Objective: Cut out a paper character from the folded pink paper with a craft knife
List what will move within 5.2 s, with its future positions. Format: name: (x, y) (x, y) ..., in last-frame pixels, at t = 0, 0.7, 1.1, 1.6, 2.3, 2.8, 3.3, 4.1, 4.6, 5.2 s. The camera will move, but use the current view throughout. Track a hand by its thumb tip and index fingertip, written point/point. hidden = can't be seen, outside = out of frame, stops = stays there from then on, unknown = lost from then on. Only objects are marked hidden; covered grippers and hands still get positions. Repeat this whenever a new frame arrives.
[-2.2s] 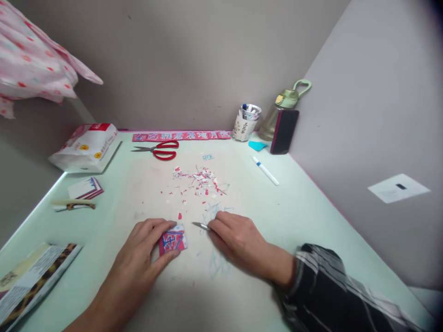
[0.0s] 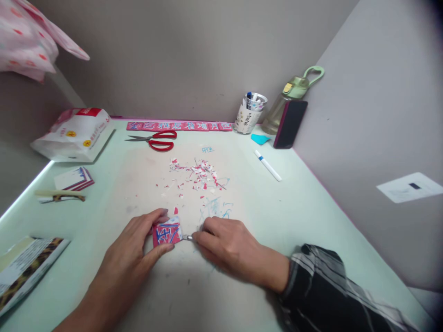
folded pink paper with blue character: (167, 232) (167, 233) (167, 233) (167, 233) (168, 232) (168, 233) (168, 232) (168, 232) (168, 233) (171, 220)
silver craft knife: (190, 238) (189, 235) (194, 232) (193, 233) (190, 232) (191, 232) (193, 232) (194, 229) (195, 228) (203, 208)
left hand: (170, 237)/(162, 214) (169, 238)/(163, 215) (170, 239)/(163, 215) (170, 238)/(165, 214) (170, 238)/(166, 215) (168, 237)/(166, 215) (168, 237)/(166, 216) (166, 235)/(166, 217) (166, 236)/(167, 217) (171, 221)/(167, 197)
right hand: (201, 240)/(199, 244) (197, 239)/(196, 240) (203, 231)/(202, 234) (202, 232)/(200, 233) (202, 229)/(199, 236) (204, 231)/(201, 237) (205, 230)/(201, 236) (204, 230)/(199, 232) (204, 230)/(199, 232) (188, 221)/(201, 224)

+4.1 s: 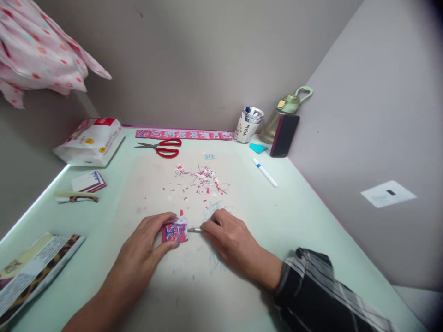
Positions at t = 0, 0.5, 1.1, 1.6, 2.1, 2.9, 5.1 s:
folded pink paper with blue character: (174, 231) (174, 232) (179, 220) (178, 228) (175, 226) (165, 227) (148, 205)
silver craft knife: (198, 230) (199, 229) (207, 209) (198, 215) (200, 200) (226, 185) (200, 206)
left hand: (173, 235)/(172, 218) (173, 235)/(173, 218) (179, 221)/(175, 199) (184, 231)/(184, 215) (188, 231)/(181, 216) (161, 214)/(172, 207) (148, 210)/(138, 193)
right hand: (208, 231)/(203, 233) (208, 230)/(203, 233) (194, 221)/(205, 224) (190, 228)/(204, 232) (190, 218)/(199, 226) (221, 187)/(213, 190) (207, 209)/(203, 215)

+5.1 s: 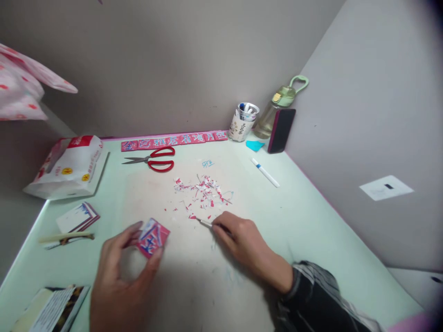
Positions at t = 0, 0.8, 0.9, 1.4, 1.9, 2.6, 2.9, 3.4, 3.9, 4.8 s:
folded pink paper with blue character: (152, 238) (180, 250) (180, 249) (180, 250) (180, 250) (180, 250) (181, 251) (182, 251) (182, 258) (188, 262)
silver craft knife: (208, 224) (206, 246) (205, 246) (203, 245) (201, 245) (200, 244) (200, 243) (200, 241) (211, 233) (195, 243)
left hand: (154, 245)/(138, 225) (183, 252)/(180, 236) (183, 252)/(179, 236) (182, 253)/(179, 236) (184, 252)/(177, 236) (183, 253)/(174, 241) (184, 252)/(174, 242) (184, 254)/(174, 244) (186, 258)/(176, 243) (193, 263)/(186, 250)
right hand: (215, 228)/(212, 234) (213, 249)/(202, 247) (212, 250)/(203, 247) (211, 249)/(205, 251) (214, 254)/(205, 249) (219, 255)/(205, 246) (217, 255)/(204, 245) (218, 250)/(206, 242) (201, 246)/(203, 234) (203, 257)/(204, 261)

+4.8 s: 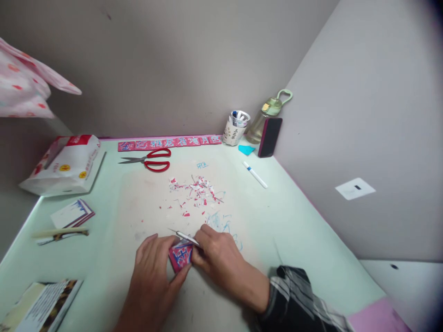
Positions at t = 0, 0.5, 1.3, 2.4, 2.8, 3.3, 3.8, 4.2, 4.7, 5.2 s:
folded pink paper with blue character: (181, 255) (192, 264) (187, 258) (185, 264) (184, 265) (183, 265) (170, 275) (180, 264) (174, 255) (147, 244)
silver craft knife: (188, 239) (208, 234) (201, 235) (197, 239) (198, 243) (201, 233) (240, 199) (216, 216) (205, 238) (200, 246)
left hand: (185, 256)/(179, 244) (188, 267)/(185, 248) (190, 262)/(186, 246) (184, 263)/(188, 245) (185, 267)/(187, 250) (186, 271)/(185, 249) (182, 272)/(177, 256) (182, 269)/(178, 246) (175, 258)/(175, 236) (153, 245)/(135, 226)
right hand: (196, 251)/(196, 255) (210, 263)/(213, 260) (202, 252)/(208, 258) (197, 254)/(203, 259) (194, 258)/(201, 263) (198, 254)/(206, 255) (224, 211)/(228, 220) (205, 227)/(202, 228) (212, 243)/(200, 240) (210, 247)/(204, 247)

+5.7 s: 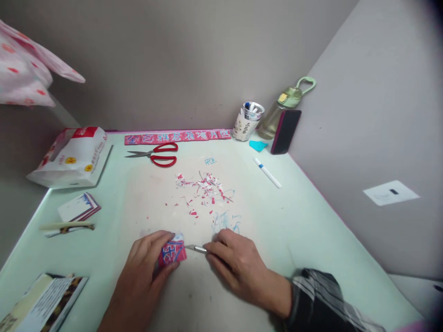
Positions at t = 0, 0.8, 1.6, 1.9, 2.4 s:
left hand: (174, 256)/(172, 236) (184, 254)/(171, 232) (182, 251)/(175, 234) (182, 250)/(176, 233) (176, 254)/(174, 235)
right hand: (211, 256)/(204, 254) (211, 256)/(205, 257) (214, 267)/(204, 268) (213, 268)/(202, 266) (211, 257)/(206, 259)

